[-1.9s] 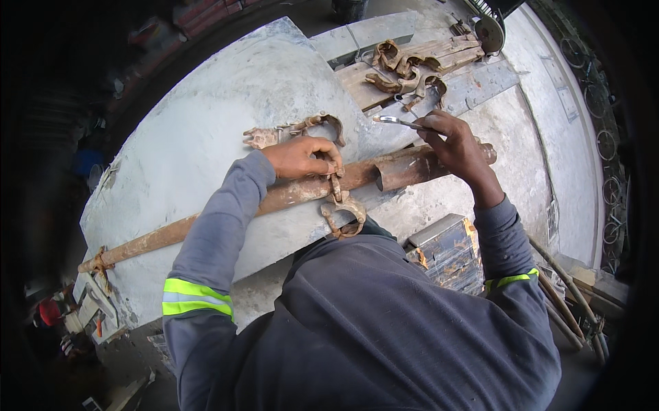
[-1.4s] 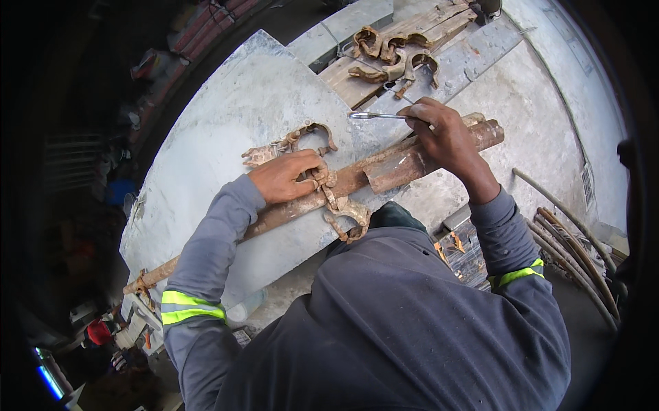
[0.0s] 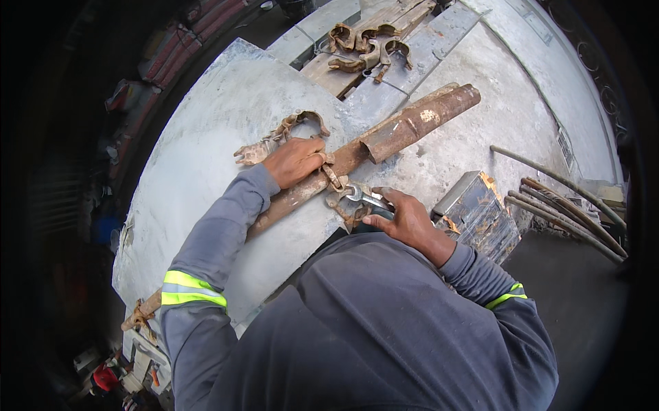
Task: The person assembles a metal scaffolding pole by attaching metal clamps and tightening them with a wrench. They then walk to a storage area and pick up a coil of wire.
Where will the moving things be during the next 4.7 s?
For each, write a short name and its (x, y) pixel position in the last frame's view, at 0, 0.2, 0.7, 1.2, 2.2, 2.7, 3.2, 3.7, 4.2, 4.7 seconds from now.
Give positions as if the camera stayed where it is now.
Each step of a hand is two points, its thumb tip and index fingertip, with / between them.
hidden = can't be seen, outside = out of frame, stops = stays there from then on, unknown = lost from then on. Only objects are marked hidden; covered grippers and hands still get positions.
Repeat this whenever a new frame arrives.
silver combination wrench: (371, 201) (362, 188) (362, 178) (385, 183) (384, 179) (384, 180) (382, 177) (379, 175) (377, 176) (455, 215)
rusty scaffolding clamp: (340, 190) (340, 188) (342, 189) (347, 188) (344, 182) (344, 184) (345, 183) (343, 183) (341, 181) (400, 220)
left hand: (322, 158)/(314, 155) (322, 153)/(315, 152) (328, 149)/(320, 147) (328, 153)/(324, 148) (325, 151)/(319, 153) (317, 154)/(325, 152) (328, 147)/(320, 152) (336, 157)/(317, 152) (300, 214)/(290, 170) (281, 210)/(277, 178)
right hand: (368, 212)/(379, 196) (366, 205)/(376, 194) (372, 204)/(381, 194) (362, 208)/(371, 186) (364, 205)/(372, 186) (364, 207)/(371, 186) (364, 206)/(371, 186) (364, 205)/(371, 185) (368, 206)/(369, 185) (433, 246)/(433, 217)

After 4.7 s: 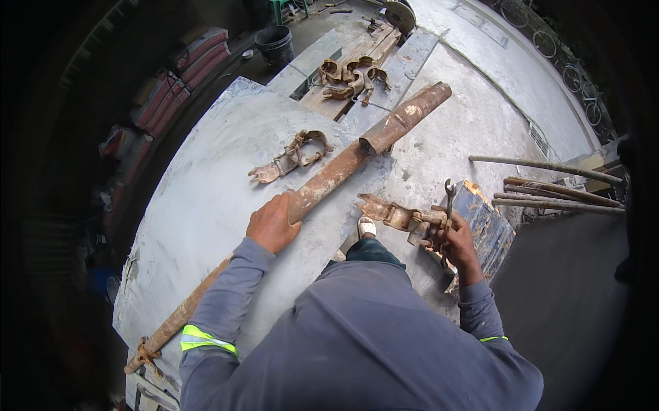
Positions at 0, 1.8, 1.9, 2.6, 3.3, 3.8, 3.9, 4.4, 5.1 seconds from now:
long rusty scaffolding pole: (299, 203) (270, 239) (272, 235) (268, 223) (297, 227) (356, 244) (345, 259) (433, 153) (486, 116)
silver combination wrench: (450, 206) (223, 267) stops
rusty scaffolding clamp: (404, 218) (218, 222) stops
left hand: (295, 224)/(289, 194) (176, 338)/(180, 333) (175, 329)/(174, 329) (164, 326)/(174, 327) (159, 327)/(167, 319) (151, 368)/(150, 351) (148, 391)/(138, 368) (403, 10)/(355, 10) (470, 120)/(464, 99)
right hand: (439, 231)/(432, 208) (224, 295)/(221, 283) (235, 287)/(232, 275) (242, 268)/(227, 255) (272, 274)/(262, 261) (325, 291)/(312, 277) (343, 285)/(329, 269) (418, 178)/(422, 151) (474, 79)/(485, 56)

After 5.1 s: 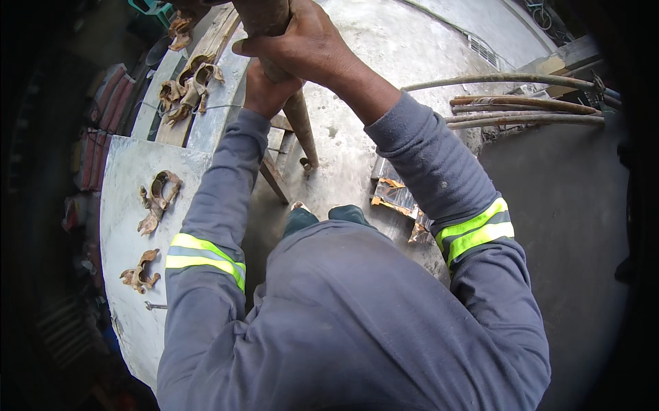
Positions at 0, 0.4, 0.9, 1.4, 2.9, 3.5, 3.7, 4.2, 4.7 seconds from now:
long rusty scaffolding pole: (280, 77) (239, 81) (237, 82) (229, 72) (222, 86) (222, 85) (215, 86) stops
left hand: (304, 76)/(291, 52) (262, 90)/(258, 67) (260, 99)/(256, 80) (262, 86)/(239, 76) (252, 99)/(222, 89) (255, 101)/(226, 93) (253, 109)/(223, 100) (255, 108)/(220, 98) (257, 102)/(224, 98)
right hand: (224, 49)/outside (182, 73)/(207, 23) (208, 80)/(198, 44) (214, 78)/(197, 65) (181, 82)/(178, 61) (186, 84)/(180, 59) (186, 92)/(181, 68) (193, 103)/(189, 68) (200, 98)/(194, 71)

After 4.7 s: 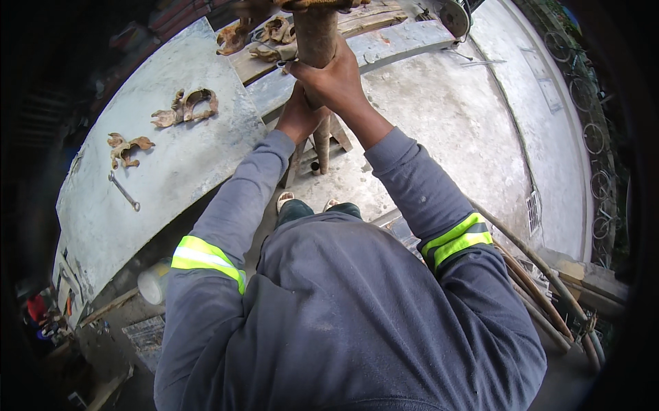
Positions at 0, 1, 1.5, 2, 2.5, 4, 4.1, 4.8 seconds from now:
long rusty scaffolding pole: (316, 62) (320, 58) (324, 61) (325, 48) (326, 58) stops
left hand: (333, 108)/(313, 77) (335, 111)/(312, 80) (287, 121)/(272, 90) (283, 201)/(273, 182) (260, 226)/(250, 212) (251, 253)/(246, 246) (250, 249)/(246, 242) (237, 267)/(236, 262)
right hand: (293, 68)/(311, 40) (303, 79)/(305, 51) (309, 97)/(330, 40) (320, 109)/(335, 52) (320, 109)/(335, 54) (376, 127)/(373, 101) (378, 136)/(376, 111) (357, 209)/(359, 191)

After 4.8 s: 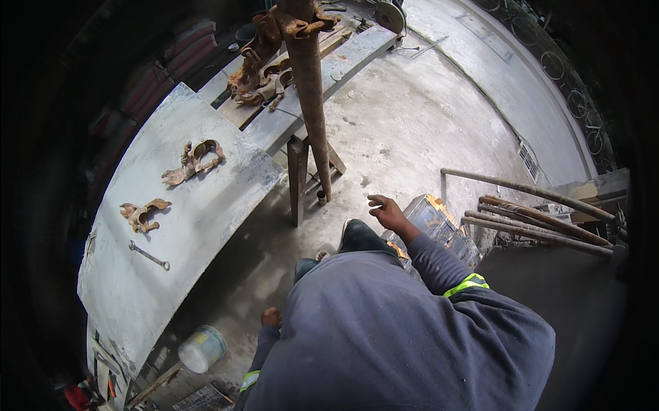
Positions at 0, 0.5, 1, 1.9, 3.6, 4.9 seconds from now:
left hand: (277, 310)/(273, 306) (285, 275)/(284, 271) (347, 203)/(341, 203) (412, 74)/(411, 81) (255, 31)/(247, 36) (179, 90)/(180, 94)
right hand: (371, 212)/(368, 196) (400, 222)/(400, 214) (451, 172)/(447, 169) (464, 95)/(463, 98) (281, 25)/(284, 25) (160, 64)/(163, 63)

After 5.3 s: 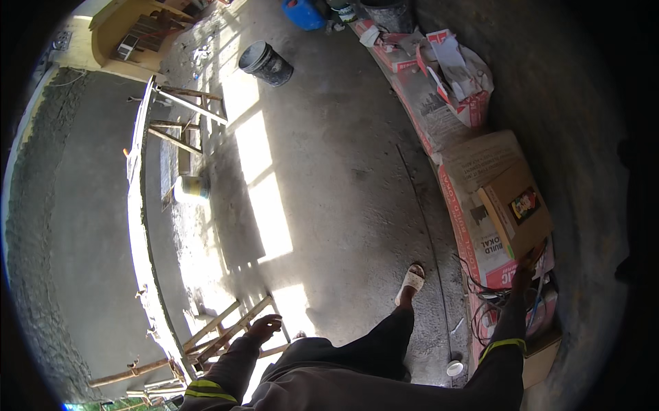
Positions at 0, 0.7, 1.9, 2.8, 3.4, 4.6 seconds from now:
yellow-handled pliers: (535, 257) (345, 238) (187, 79) (226, 50) (220, 25) outside
left hand: (279, 323)/(281, 318) (277, 271)/(271, 260) (230, 195)/(232, 197) (194, 90)/(196, 92) (196, 72)/(198, 73) (215, 19)/(216, 20)
right hand: (523, 259)/(532, 259) (374, 247)/(378, 242) (193, 83)/(196, 83) (232, 58)/(233, 58) (223, 29)/(230, 29) outside

